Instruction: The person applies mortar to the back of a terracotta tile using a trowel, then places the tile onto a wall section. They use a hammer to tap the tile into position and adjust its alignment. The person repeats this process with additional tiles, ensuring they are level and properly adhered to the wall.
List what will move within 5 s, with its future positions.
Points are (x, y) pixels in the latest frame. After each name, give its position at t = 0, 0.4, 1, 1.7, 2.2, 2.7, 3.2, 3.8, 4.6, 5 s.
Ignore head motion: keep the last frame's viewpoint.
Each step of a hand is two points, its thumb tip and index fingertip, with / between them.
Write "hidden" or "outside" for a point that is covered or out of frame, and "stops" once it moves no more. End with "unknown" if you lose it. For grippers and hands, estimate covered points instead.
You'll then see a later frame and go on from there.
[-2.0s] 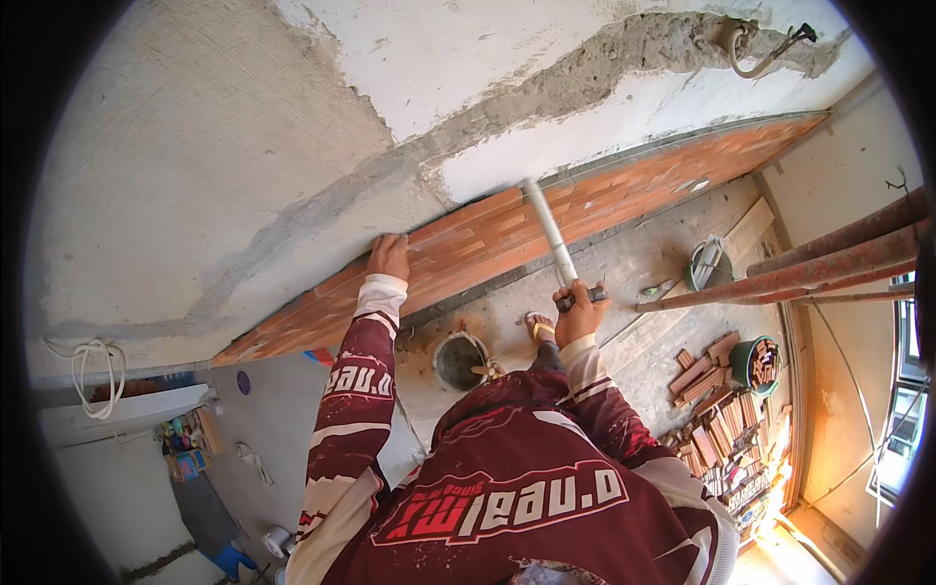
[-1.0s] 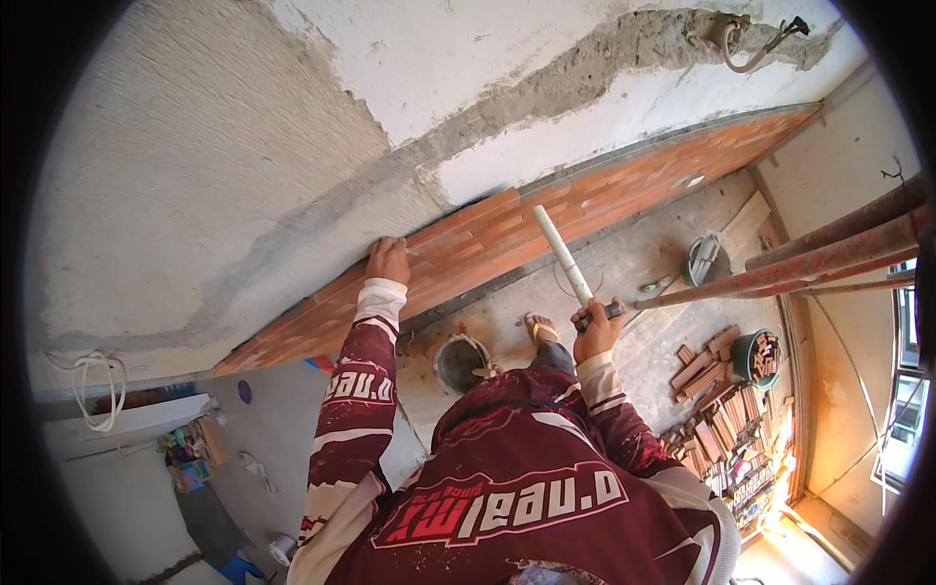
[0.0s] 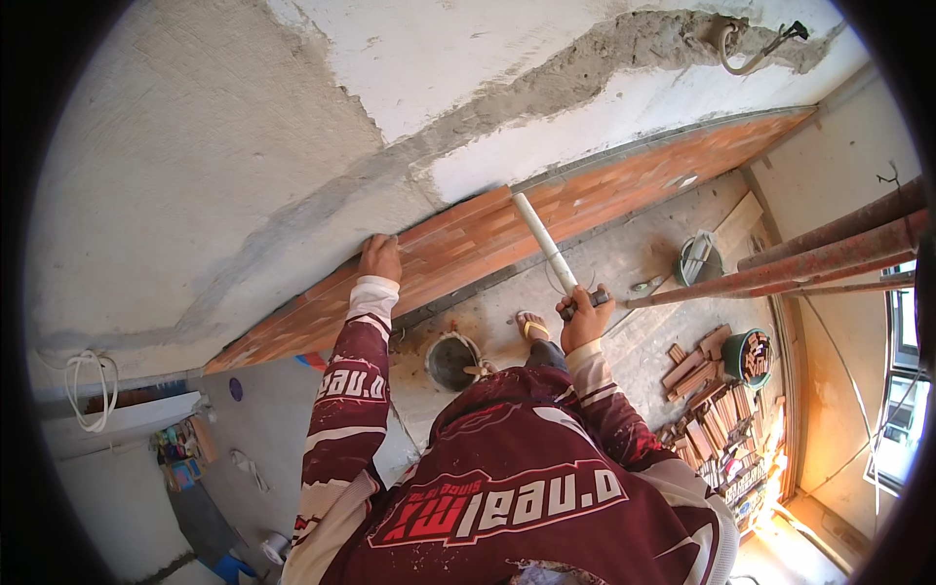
hammer with white handle: (551, 253) (552, 252) (553, 252) (551, 252) (553, 252) (552, 249) (553, 263) (509, 317) (491, 258) (494, 256)
left hand: (395, 246)/(394, 237) (396, 245)/(395, 238) (394, 246)/(394, 237) (394, 246)/(395, 238) (394, 247)/(394, 238) (393, 247)/(395, 238) (393, 248)/(395, 238) (393, 250)/(396, 240) (393, 252)/(395, 241) (419, 263)/(418, 260)
right hand: (579, 288)/(598, 285) (578, 287)/(598, 284) (578, 286)/(598, 283) (578, 285)/(598, 282) (578, 285)/(599, 282) (579, 283)/(600, 281) (580, 293)/(599, 286) (540, 278)/(546, 279) (507, 209)/(510, 203) (508, 209)/(512, 202)

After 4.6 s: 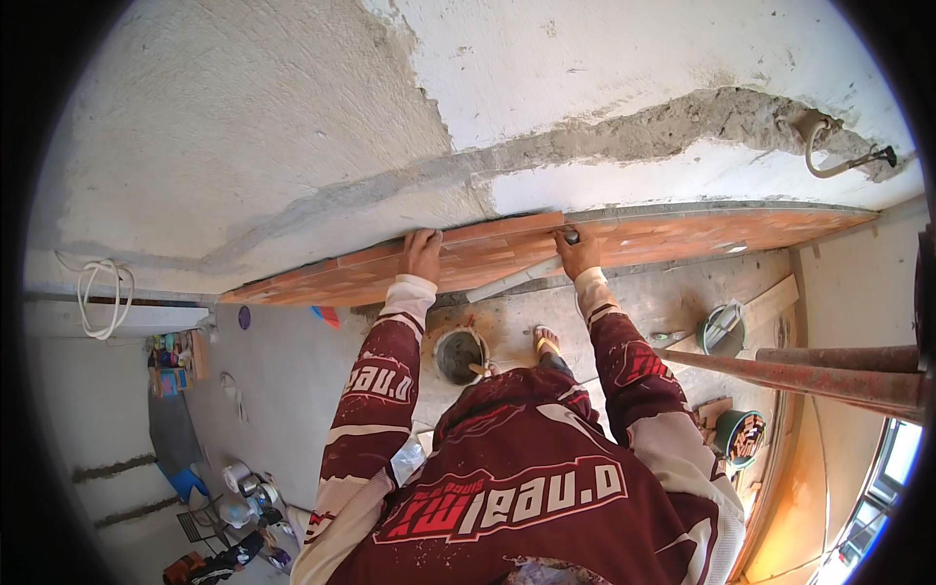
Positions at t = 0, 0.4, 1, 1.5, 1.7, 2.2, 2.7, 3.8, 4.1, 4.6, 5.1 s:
left hand: (434, 244)/(439, 233) (456, 257)/(456, 254) (445, 251)/(448, 251) (446, 250)/(449, 249) (447, 249)/(450, 248) (446, 250)/(449, 248) (446, 251)/(449, 249) (447, 251)/(448, 250) (445, 251)/(448, 250) (445, 253)/(447, 251) (437, 237)/(447, 248)

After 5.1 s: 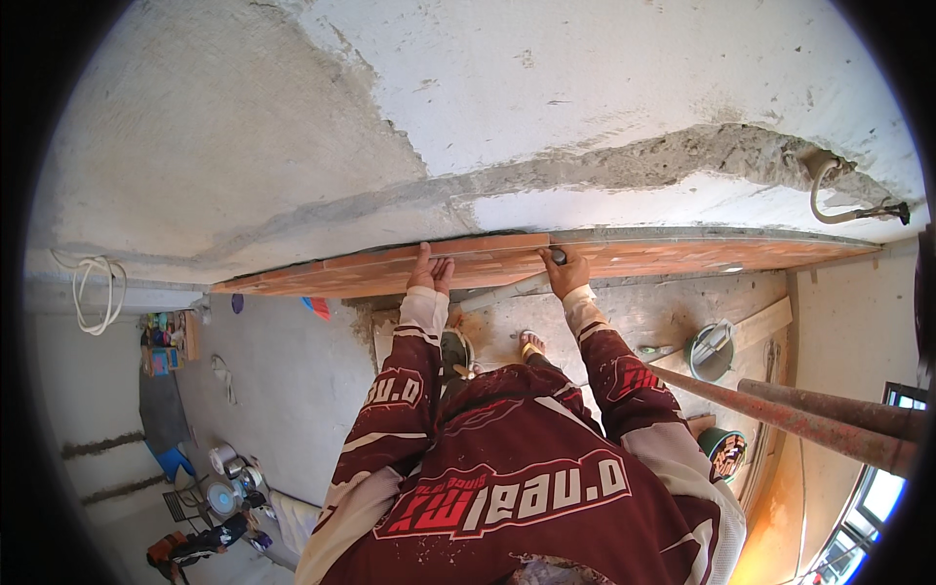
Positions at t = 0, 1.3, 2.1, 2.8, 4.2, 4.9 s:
hammer with white handle: (516, 290) (517, 287) (568, 362) (575, 460) (649, 424) (650, 423)
left hand: (424, 244)/(433, 254) (439, 246)/(438, 248) (446, 367)/(444, 363) (411, 357)/(407, 360) (556, 436)/(550, 425) (533, 443)/(525, 439)
right hand: (541, 253)/(549, 242) (544, 250)/(553, 248) (592, 367)/(592, 372) (566, 494)/(574, 495) (643, 438)/(640, 440) (685, 395)/(681, 397)

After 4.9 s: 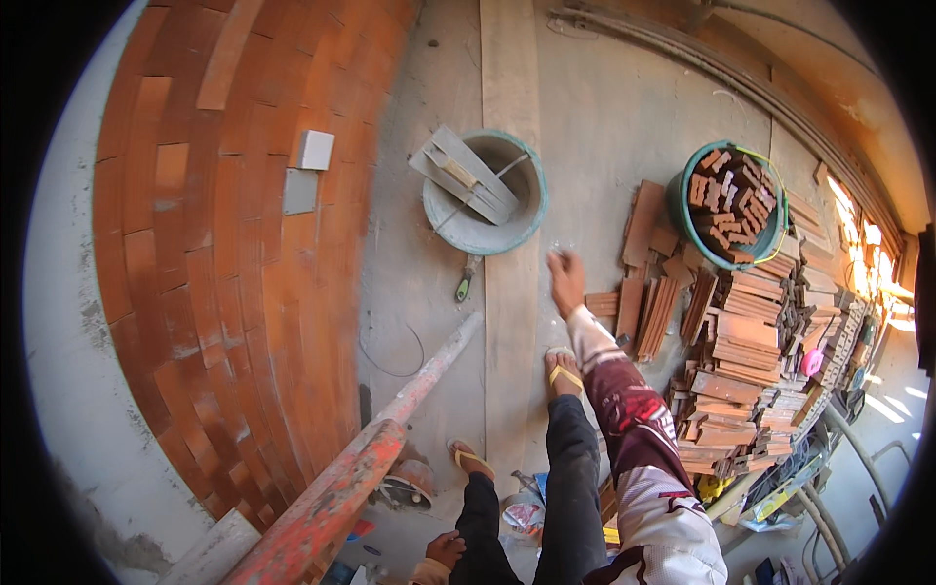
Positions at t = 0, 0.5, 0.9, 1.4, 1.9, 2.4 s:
teal mortar bucket: (484, 193) (517, 265) (542, 499) (375, 575) (344, 575) (346, 581)
flat steel trowel with wooden handle: (464, 175) (500, 226) (561, 443) (368, 549) (328, 562) (325, 573)
left hand: (459, 540)/(460, 535) (483, 525)/(478, 511) (472, 508)/(476, 495) outside/(363, 581) outside outside
right hand: (548, 258)/(558, 254) (537, 292)/(528, 302) (546, 512)/(539, 517) outside outside outside

